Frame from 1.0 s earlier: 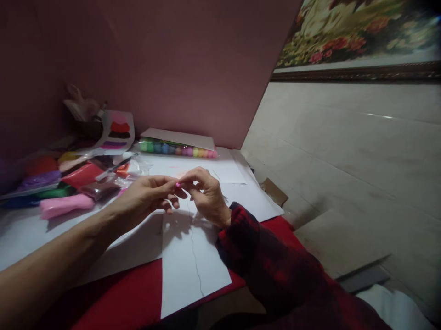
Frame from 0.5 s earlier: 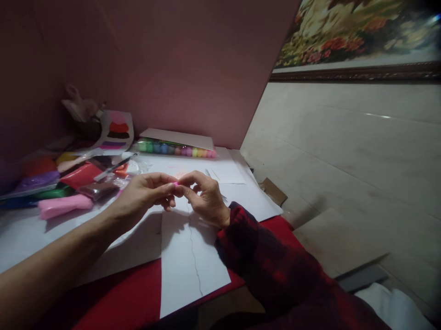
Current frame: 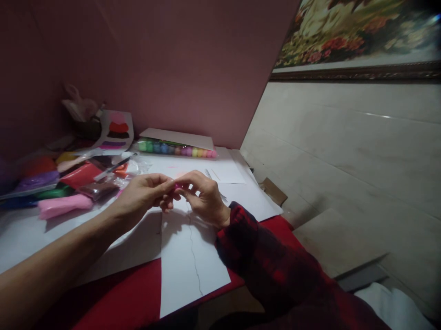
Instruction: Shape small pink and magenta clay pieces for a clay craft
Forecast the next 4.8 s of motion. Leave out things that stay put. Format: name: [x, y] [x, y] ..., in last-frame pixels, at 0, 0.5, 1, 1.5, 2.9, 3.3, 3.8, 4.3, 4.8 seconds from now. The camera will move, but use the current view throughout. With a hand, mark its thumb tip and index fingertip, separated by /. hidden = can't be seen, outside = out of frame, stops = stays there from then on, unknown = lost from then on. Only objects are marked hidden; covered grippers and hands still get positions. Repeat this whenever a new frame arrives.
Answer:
small pink-magenta clay piece: [176, 187] [176, 185] [174, 181] [172, 181] [178, 184] [171, 178] stops
left hand: [182, 182]/[176, 191] [182, 188]/[177, 189] [181, 184]/[177, 186] [182, 184]/[175, 188] [181, 185]/[176, 186] [179, 178]/[173, 182] [177, 179]/[171, 183] [177, 179]/[172, 183] [178, 181]/[176, 181]
right hand: [177, 188]/[175, 186] [177, 184]/[180, 185] [181, 178]/[181, 185] [181, 183]/[184, 176] [180, 184]/[185, 178] [180, 182]/[184, 179] [181, 184]/[182, 178] [181, 184]/[189, 176] [181, 183]/[187, 179]

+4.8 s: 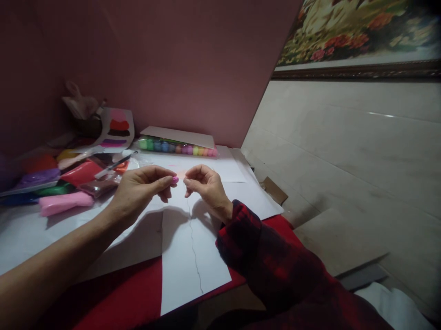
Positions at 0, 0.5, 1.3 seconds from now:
left hand: [180, 179]/[177, 179] [181, 181]/[176, 181] [186, 187]/[183, 176]
right hand: [182, 181]/[188, 177] [176, 182]/[180, 183] [182, 178]/[185, 180]

